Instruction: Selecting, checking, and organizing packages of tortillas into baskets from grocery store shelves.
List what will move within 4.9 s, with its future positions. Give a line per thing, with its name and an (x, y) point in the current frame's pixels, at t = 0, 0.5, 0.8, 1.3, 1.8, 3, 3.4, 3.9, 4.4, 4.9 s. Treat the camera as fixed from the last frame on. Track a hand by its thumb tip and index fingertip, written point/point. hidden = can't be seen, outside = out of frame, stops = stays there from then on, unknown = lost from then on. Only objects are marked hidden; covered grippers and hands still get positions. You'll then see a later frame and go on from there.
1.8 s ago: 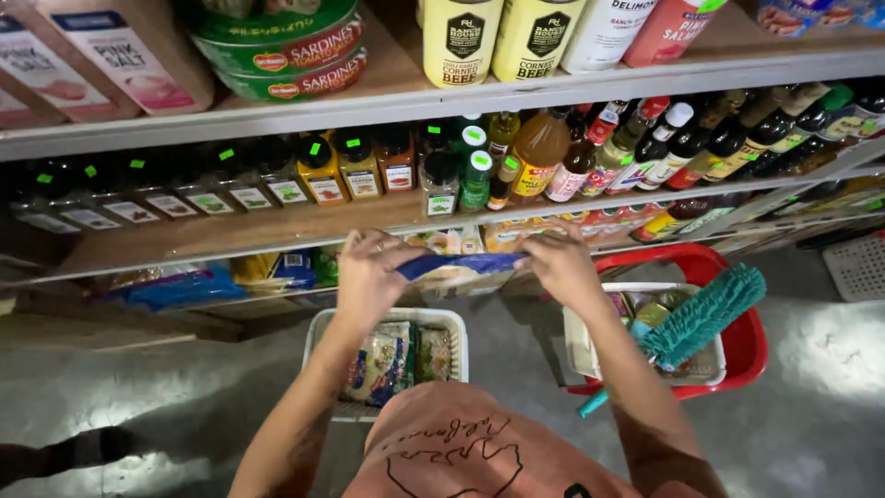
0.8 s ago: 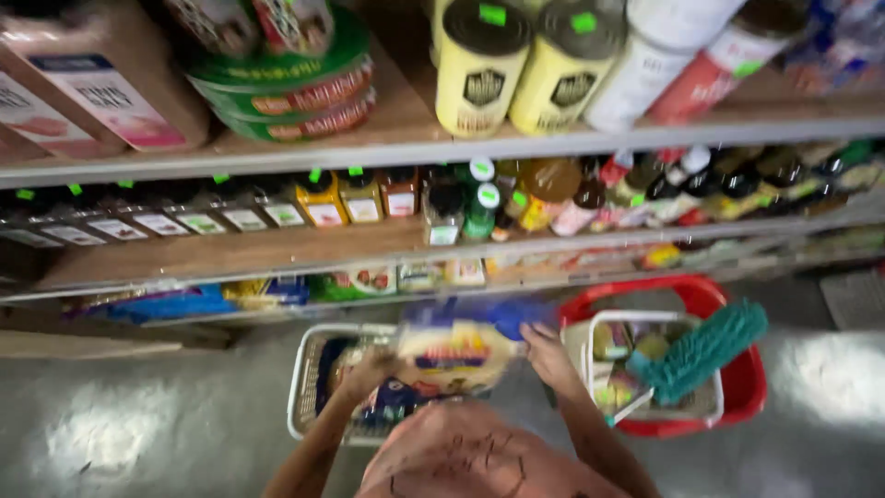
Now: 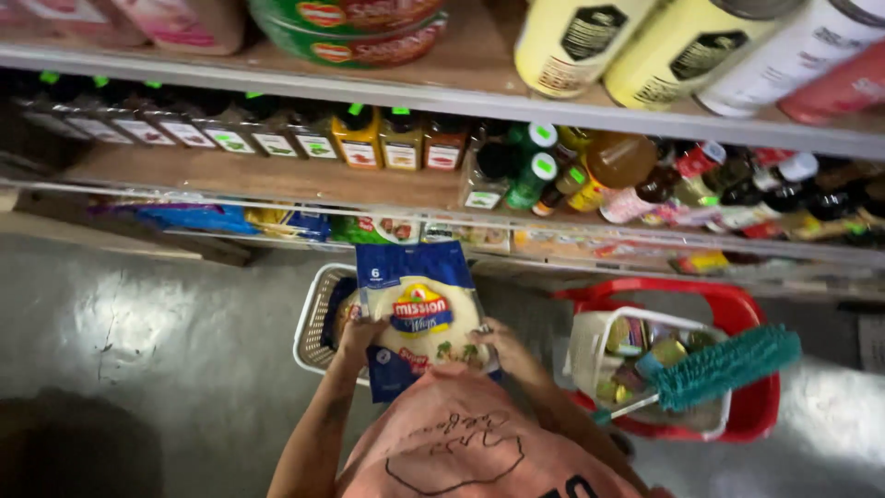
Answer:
blue Mission tortilla pack: (420, 318) (417, 280) (406, 255) (376, 228) (382, 225) (375, 214) stops
blue Mission tortilla pack: (344, 311) (344, 311) (344, 311) (344, 311) (344, 311) (351, 303) (339, 320) (321, 326) (290, 408) (414, 451)
left hand: (386, 321)/(381, 309) (385, 321)/(384, 305) (379, 285)/(380, 269) (347, 228)/(343, 232) (344, 230)/(346, 232) (370, 345)/(373, 347) (339, 343)/(357, 349) (307, 317)/(320, 303) (286, 286)/(295, 274) (377, 308)/(380, 293)
right hand: (471, 337)/(466, 326) (462, 333)/(469, 300) (439, 293)/(451, 267) (412, 232)/(419, 210) (421, 219)/(436, 210) (376, 311)/(377, 304) (354, 355)/(356, 349) (431, 345)/(460, 306) (486, 274)/(488, 263) (561, 303)/(581, 277)

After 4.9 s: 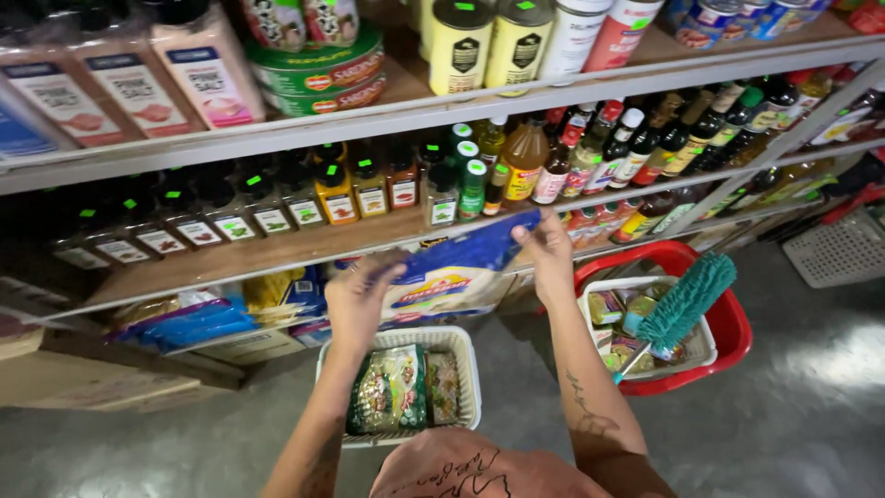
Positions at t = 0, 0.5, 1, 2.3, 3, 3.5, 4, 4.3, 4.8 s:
blue Mission tortilla pack: (449, 277) (458, 323) (457, 331) (426, 334) (428, 323) (438, 339) (424, 340) (408, 357) (415, 375)
left hand: (397, 272)/(396, 261) (449, 311)/(437, 302) (445, 327)/(445, 318) (391, 345)/(393, 329) (374, 324)/(371, 316) (401, 333)/(409, 307) (389, 314)/(393, 298) (355, 358)/(377, 344) (379, 371)/(384, 372)
right hand: (513, 229)/(519, 212) (458, 314)/(466, 294) (464, 327)/(457, 312) (480, 307)/(461, 298) (484, 292)/(476, 284) (494, 305)/(495, 300) (456, 339)/(450, 322) (459, 347)/(450, 338) (451, 364)/(442, 363)

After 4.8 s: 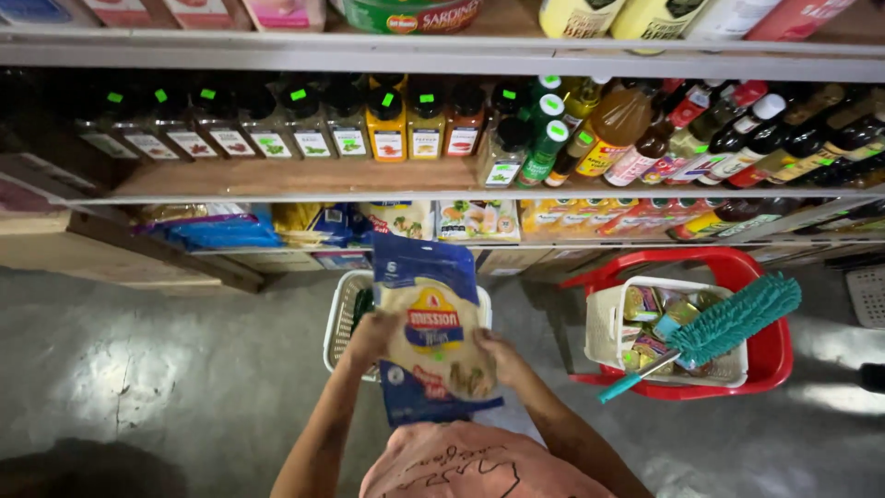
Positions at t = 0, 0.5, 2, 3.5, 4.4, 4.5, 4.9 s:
blue Mission tortilla pack: (433, 332) (425, 347) (405, 239) (396, 236) stops
green Mission tortilla packs: (362, 307) (362, 307) (362, 307) (389, 306) stops
left hand: (400, 326)/(404, 327) (378, 327)/(387, 341) (369, 243)/(369, 248) (410, 356)/(414, 359) (407, 335)/(403, 333) (402, 338)/(400, 343) (396, 335)/(394, 346)
right hand: (474, 337)/(465, 333) (472, 342)/(467, 344) (433, 231)/(438, 220) (432, 311)/(439, 307) (405, 331)/(406, 328) (399, 337)/(400, 334) (434, 309)/(439, 308)

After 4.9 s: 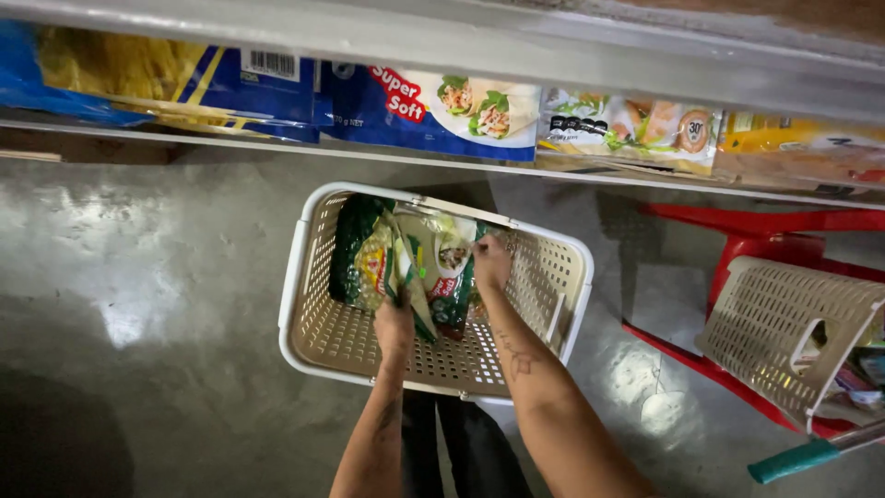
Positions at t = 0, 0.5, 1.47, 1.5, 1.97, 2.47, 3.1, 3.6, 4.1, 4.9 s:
green Mission tortilla packs: (402, 263) (433, 298) outside outside outside outside outside stops
teal duster: (830, 450) (830, 450) (830, 450) (830, 450) (830, 450) (830, 450) (830, 450) (830, 450) outside outside
left hand: (407, 289)/(400, 301) (446, 356)/(438, 318) outside outside outside (743, 478)/(731, 464) (631, 434)/(619, 414) unknown
right hand: (471, 242)/(481, 242) (453, 342)/(448, 334) outside/(730, 470) outside/(754, 475) outside outside outside (863, 465)/(838, 439) outside outside

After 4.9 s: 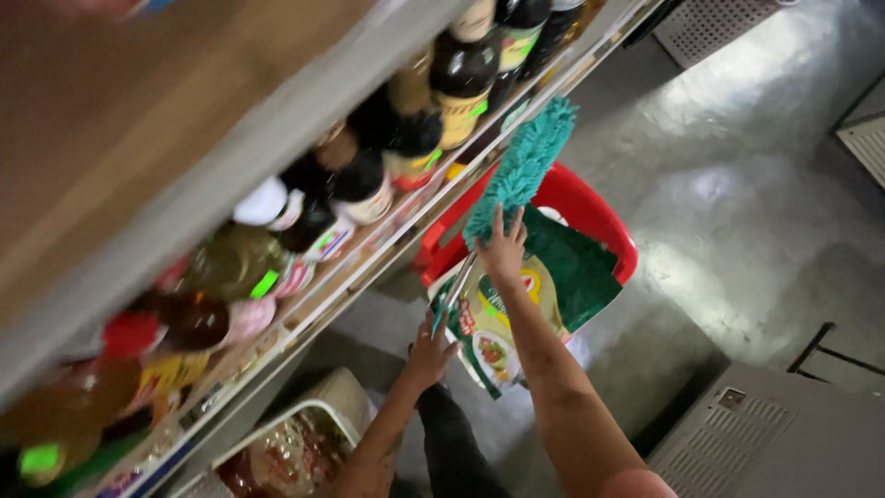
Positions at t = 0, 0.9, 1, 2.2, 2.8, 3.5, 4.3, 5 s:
teal duster: (512, 194) (490, 241) stops
brown Mission tortilla pack: (283, 459) (283, 459) (283, 459) outside outside outside (142, 447) (127, 465)
left hand: (459, 345)/(442, 310) outside outside outside outside outside outside/(106, 496) (103, 491)/(113, 486)
right hand: (473, 240)/(503, 204) (347, 491)/(345, 482) (336, 478)/(337, 474) outside outside outside (205, 393)/(196, 372) (197, 394)/(192, 379)

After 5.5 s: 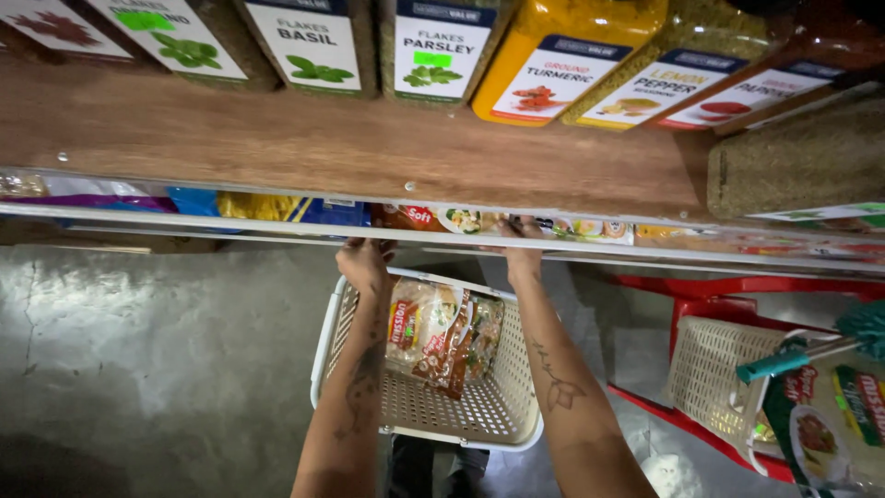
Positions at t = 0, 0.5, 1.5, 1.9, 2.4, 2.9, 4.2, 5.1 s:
brown Mission tortilla pack: (445, 220) (442, 221) (437, 219) (428, 193) stops
brown Mission tortilla pack: (425, 332) (425, 332) (425, 332) (425, 332) (404, 314) (402, 323) outside outside
left hand: (373, 222)/(375, 230) (369, 229)/(370, 231) (361, 225)/(362, 229) (361, 293)/(374, 303) (396, 362)/(406, 372) (377, 382)/(377, 380) outside outside
right hand: (503, 225)/(512, 213) (495, 216)/(503, 215) (496, 211)/(507, 200) (469, 297)/(471, 293) (427, 341)/(448, 342) (409, 352)/(406, 345) outside outside

